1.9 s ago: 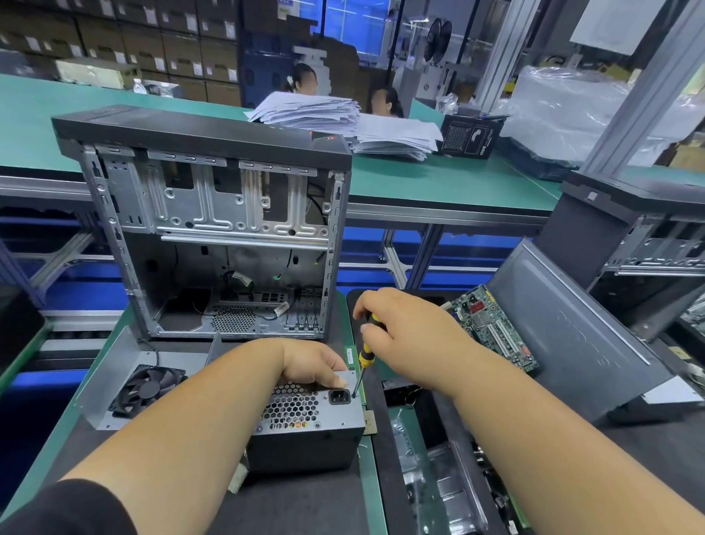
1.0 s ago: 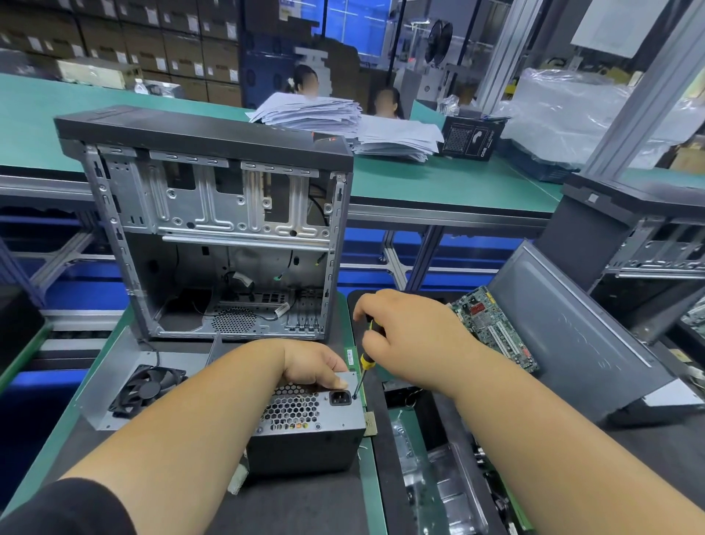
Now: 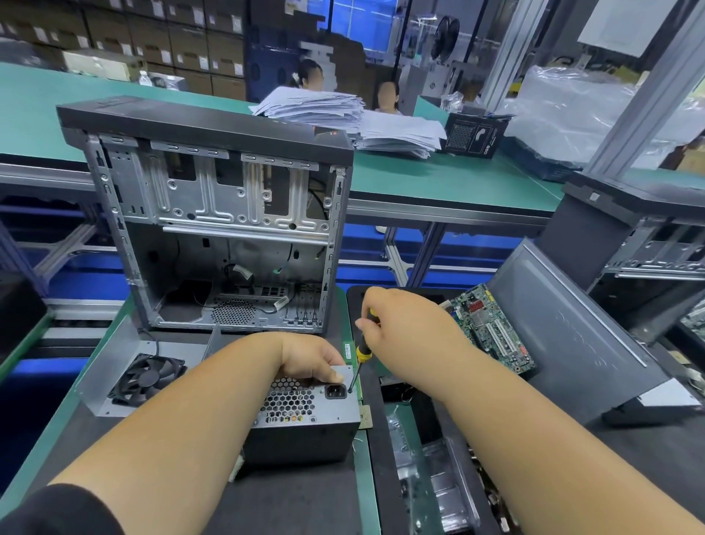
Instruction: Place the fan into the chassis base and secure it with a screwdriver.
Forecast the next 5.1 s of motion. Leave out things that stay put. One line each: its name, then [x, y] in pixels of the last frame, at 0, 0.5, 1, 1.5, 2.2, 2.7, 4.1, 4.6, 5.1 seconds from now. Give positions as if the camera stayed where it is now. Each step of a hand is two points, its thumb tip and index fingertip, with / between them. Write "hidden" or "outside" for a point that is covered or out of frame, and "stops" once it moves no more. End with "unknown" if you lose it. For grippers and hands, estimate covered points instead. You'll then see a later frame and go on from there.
yellow and black screwdriver: [363, 349] [367, 297] [287, 317] [297, 315] [325, 303] [343, 313] [359, 325] [363, 329] [339, 344]
small black screw: hidden hidden hidden hidden hidden [273, 320] [290, 334] [325, 368] [320, 388]
left hand: [339, 379]/[334, 388] [298, 333]/[306, 324] [208, 417]/[214, 397] [215, 412]/[223, 408] [207, 328]/[215, 330] [265, 322]/[275, 322] [279, 341]/[289, 336] [296, 382]/[323, 359] [309, 389]/[320, 382]
right hand: [356, 313]/[369, 317] [389, 280]/[390, 293] [316, 304]/[312, 316] [323, 300]/[320, 311] [349, 290]/[342, 293] [373, 293]/[362, 303] [386, 306]/[376, 314] [370, 311]/[377, 317] [341, 328]/[347, 326]

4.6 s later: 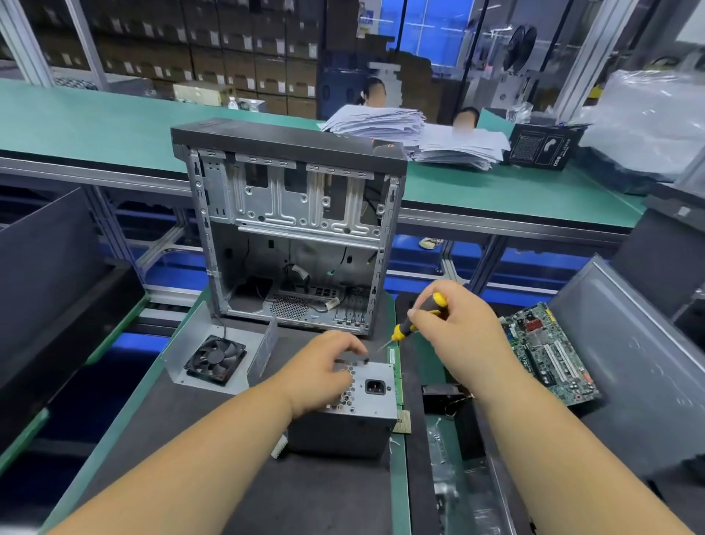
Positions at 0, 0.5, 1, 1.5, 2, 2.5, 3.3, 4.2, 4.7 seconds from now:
yellow and black screwdriver: [404, 328] [381, 339] [379, 340] [374, 341] stops
small black screw: [366, 360] [361, 380] stops
left hand: [339, 373]/[366, 355] [351, 382]/[361, 376] [348, 387]/[362, 378] [362, 386]/[360, 379] stops
right hand: [413, 311]/[418, 317] [384, 325]/[389, 323] [379, 324]/[387, 323] [376, 327]/[376, 322] [361, 314]/[361, 308] [358, 311]/[358, 292] [361, 314]/[352, 299] [364, 309]/[367, 306] [363, 311]/[370, 311]

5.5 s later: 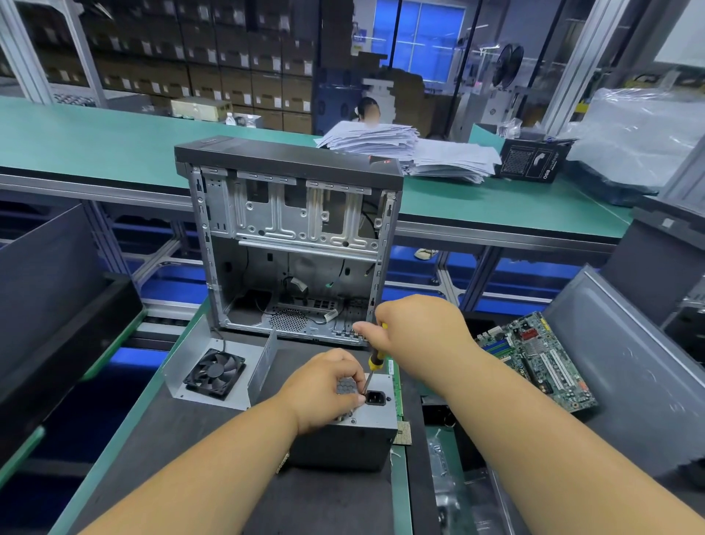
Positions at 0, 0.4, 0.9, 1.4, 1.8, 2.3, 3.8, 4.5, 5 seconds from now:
left hand: [363, 398]/[361, 392] [363, 397]/[360, 391] [363, 398]/[361, 393] [363, 397]/[361, 392] [363, 397]/[360, 392] [362, 398]/[361, 392] [349, 397]/[361, 391] stops
right hand: [354, 319]/[396, 333] [360, 331]/[362, 320] [369, 330]/[368, 325] [367, 322]/[364, 313] [355, 326]/[363, 323] [360, 321]/[363, 327] [357, 325]/[355, 310] [362, 321]/[357, 302] [365, 323]/[352, 288]

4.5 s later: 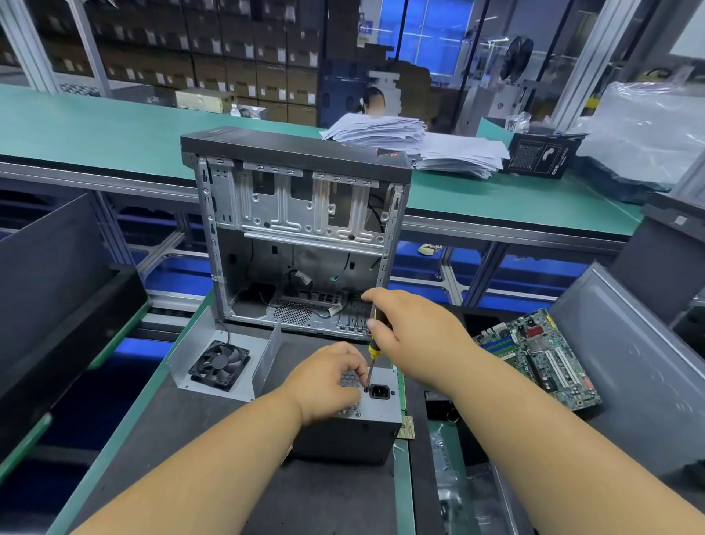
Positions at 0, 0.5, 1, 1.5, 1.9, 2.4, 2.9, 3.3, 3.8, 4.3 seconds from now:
yellow and black screwdriver: [374, 347] [373, 348] [371, 348] [375, 345] [370, 351] [378, 339] [359, 349] [355, 368] [353, 405] [355, 458]
power supply chassis with honeycomb vent: [347, 415] [347, 415] [347, 415] [347, 415] [347, 415] [347, 415] [347, 410] [348, 417] [344, 415] [344, 447]
left hand: [352, 391]/[366, 386] [353, 392]/[365, 387] [354, 392]/[365, 387] [352, 392]/[366, 387] [353, 388]/[369, 364] [289, 365]/[296, 362] [289, 419]/[278, 411] [304, 414]/[293, 409] [298, 337]/[302, 327] [298, 371]/[319, 371]
right hand: [369, 315]/[364, 296] [371, 316]/[358, 282] [371, 321]/[347, 287] [371, 320]/[363, 306] [366, 320]/[367, 318] [374, 306]/[364, 309] [339, 369]/[353, 360] [339, 402]/[349, 379] [345, 431]/[355, 407] [337, 479]/[354, 458]

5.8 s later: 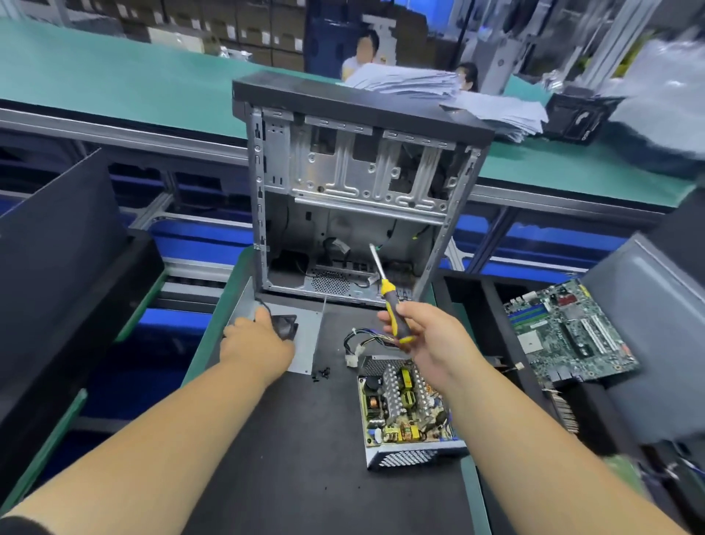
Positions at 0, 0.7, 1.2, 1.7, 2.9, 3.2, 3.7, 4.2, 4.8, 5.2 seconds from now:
yellow and black screwdriver: [390, 296] [454, 334] [429, 319] [422, 298] [486, 376] [457, 392] [438, 417] [433, 422] [432, 419] [443, 415]
black cooling fan: [275, 328] [276, 311] [263, 286] [320, 291] [439, 411] [422, 422] [409, 430] stops
left hand: [285, 340]/[261, 324] [290, 326]/[248, 311] [274, 294]/[237, 279] [298, 284]/[311, 290] [424, 382]/[417, 396] [408, 391]/[391, 415] [385, 413]/[383, 431] [380, 421]/[377, 436] [381, 420]/[375, 435] [388, 418]/[378, 435]
right hand: [395, 308]/[388, 307] [449, 356]/[434, 337] [429, 339]/[413, 323] [404, 317]/[396, 308] [459, 394]/[458, 378] [440, 402]/[436, 381] [443, 419]/[434, 415] [434, 421]/[431, 418] [432, 420]/[429, 412] [430, 428]/[433, 412]

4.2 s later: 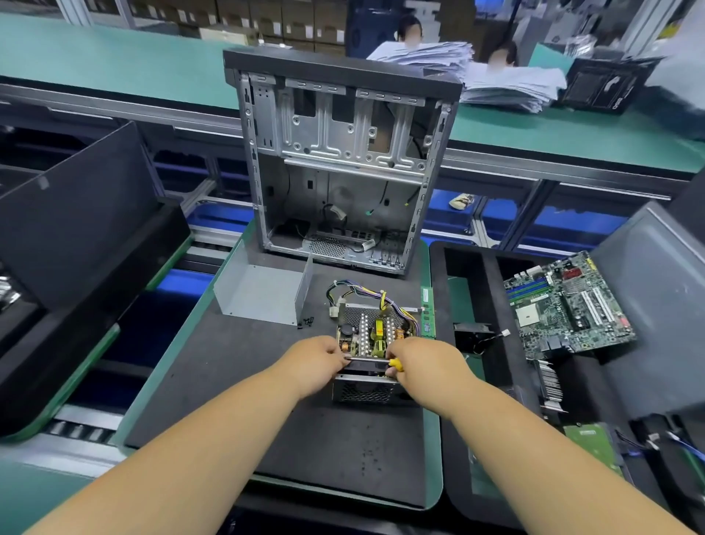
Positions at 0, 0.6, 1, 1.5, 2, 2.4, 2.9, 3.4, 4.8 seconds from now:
yellow and black screwdriver: [393, 363] [393, 361] [404, 358] [404, 366] [407, 338] [405, 312] [404, 288] [407, 266] [403, 248]
power supply chassis with honeycomb vent: [373, 356] [373, 356] [373, 356] [375, 357] [381, 362] [381, 346] [381, 326] stops
black cooling fan: [366, 370] [367, 368] [371, 369] [367, 376] [366, 374] [366, 344] [369, 308] stops
left hand: [343, 358]/[337, 368] [345, 357]/[335, 367] [351, 356]/[339, 368] [349, 384]/[345, 372] [347, 343]/[341, 358] [351, 308]/[340, 327] [355, 278]/[347, 299] [330, 270]/[337, 301] [297, 324]/[289, 328]
right hand: [394, 361]/[392, 360] [392, 360]/[391, 356] [388, 367]/[396, 356] [388, 390]/[402, 366] [389, 352]/[402, 347] [387, 322]/[408, 326] [388, 289]/[396, 294] [395, 268]/[404, 271] [411, 255]/[411, 243]

